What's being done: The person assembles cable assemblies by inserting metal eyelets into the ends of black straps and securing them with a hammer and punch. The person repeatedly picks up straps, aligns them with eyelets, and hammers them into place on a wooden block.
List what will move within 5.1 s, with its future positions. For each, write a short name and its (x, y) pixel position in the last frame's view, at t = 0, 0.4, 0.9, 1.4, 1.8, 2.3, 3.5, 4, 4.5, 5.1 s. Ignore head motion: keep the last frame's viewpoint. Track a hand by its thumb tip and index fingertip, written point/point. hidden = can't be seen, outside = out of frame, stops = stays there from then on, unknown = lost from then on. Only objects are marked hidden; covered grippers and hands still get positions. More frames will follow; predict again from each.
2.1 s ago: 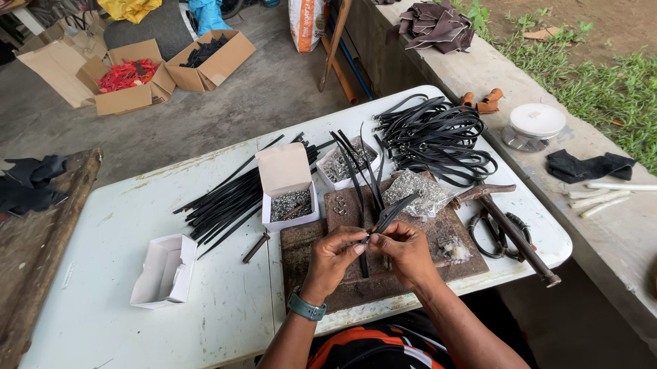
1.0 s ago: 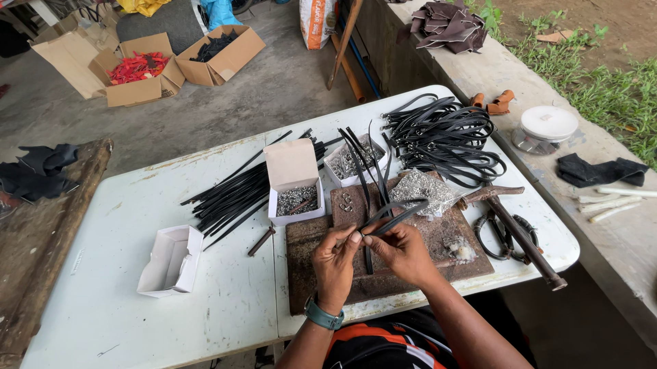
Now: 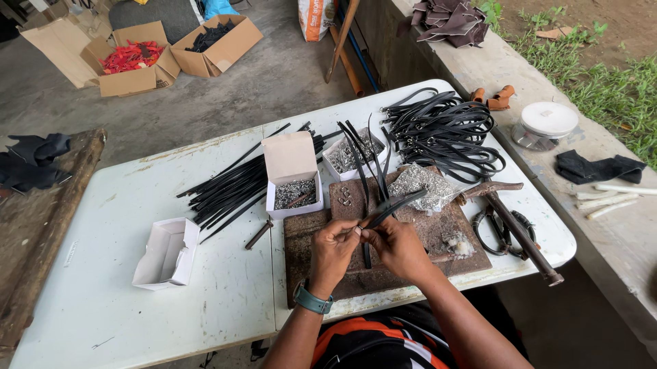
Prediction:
black leather strap loop: (394, 207) (403, 195) (402, 202) (409, 202) (407, 208) (431, 234) (422, 220) (346, 232) (330, 237) (344, 265)
left hand: (360, 230)/(360, 222) (353, 224)/(354, 217) (367, 237)/(368, 228) (363, 240)/(367, 231) (366, 246)/(370, 236) (372, 243)/(372, 237) (365, 243)/(363, 234) (309, 263)/(310, 256) (306, 264)/(305, 258) (297, 261)/(303, 260)
right hand: (364, 233)/(363, 229) (382, 234)/(384, 229) (375, 241)/(378, 235) (372, 245)/(375, 237) (375, 250)/(380, 244) (378, 247)/(387, 239) (387, 238)/(388, 232) (392, 227)/(393, 211) (315, 269)/(312, 258) (321, 261)/(315, 258)

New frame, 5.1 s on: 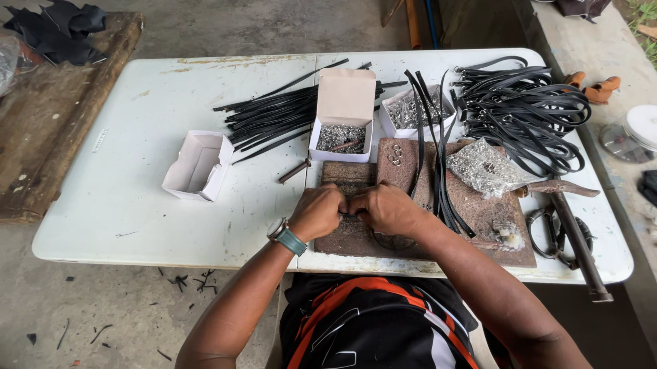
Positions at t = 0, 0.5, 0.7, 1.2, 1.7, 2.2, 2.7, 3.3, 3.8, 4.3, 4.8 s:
black leather strap loop: (382, 228) (343, 214) (344, 214) (343, 213) (344, 214) (385, 222) (391, 226) (388, 222) (384, 220) (382, 223) (377, 229)
left hand: (334, 211)/(339, 211) (337, 219)/(337, 212) (337, 218)/(338, 211) (340, 220)/(338, 209) (338, 219)/(339, 212) (334, 228)/(341, 212) (338, 235)/(345, 217) (335, 235)/(342, 214) stops
right hand: (360, 217)/(354, 213) (354, 217)/(355, 213) (354, 218)/(351, 212) (355, 219)/(352, 215) (361, 217)/(350, 212) (368, 173)/(363, 174) (353, 131)/(355, 131) (349, 123)/(350, 130) (360, 170)/(357, 172) (349, 199)/(345, 197) (350, 211)/(343, 199)

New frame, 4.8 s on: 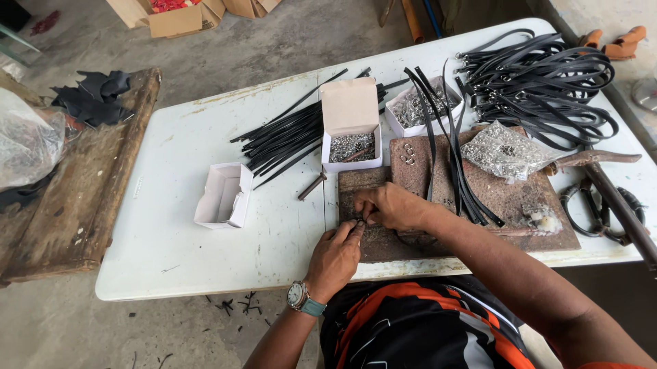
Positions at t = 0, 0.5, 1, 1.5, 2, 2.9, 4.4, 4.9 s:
black leather strap loop: (402, 234) (401, 232) (396, 230) (368, 221) (369, 217) (373, 210) (375, 198) (381, 200)
metal punch rod: (312, 186) (312, 186) (312, 186) (314, 180) (342, 230) (329, 242) (347, 231) (349, 235)
left hand: (357, 244)/(361, 224) (357, 245)/(362, 226) (359, 239)/(360, 227) (318, 184)/(314, 179) (361, 232)/(357, 219) (355, 217)/(360, 207) (357, 206)/(358, 191) (365, 207)/(365, 197)
right hand: (372, 220)/(362, 209) (367, 220)/(358, 205) (374, 225)/(365, 212) (384, 226)/(362, 211) (371, 225)/(363, 211) (373, 218)/(366, 207) (375, 210)/(374, 193) (378, 212)/(376, 198)

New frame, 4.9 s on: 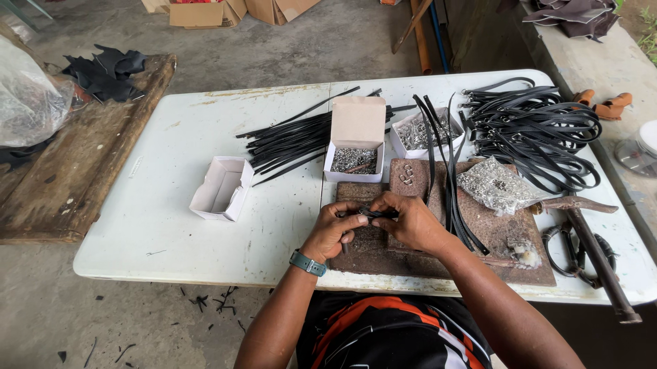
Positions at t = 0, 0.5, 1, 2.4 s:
black leather strap loop: (378, 213) (377, 216) (367, 222) (378, 222)
left hand: (361, 218)/(363, 209) (353, 217)/(356, 208) (357, 224)/(359, 215) (368, 230)/(368, 223)
right hand: (374, 224)/(374, 210) (373, 226)/(373, 213) (368, 227)/(366, 217) (377, 231)/(377, 232)

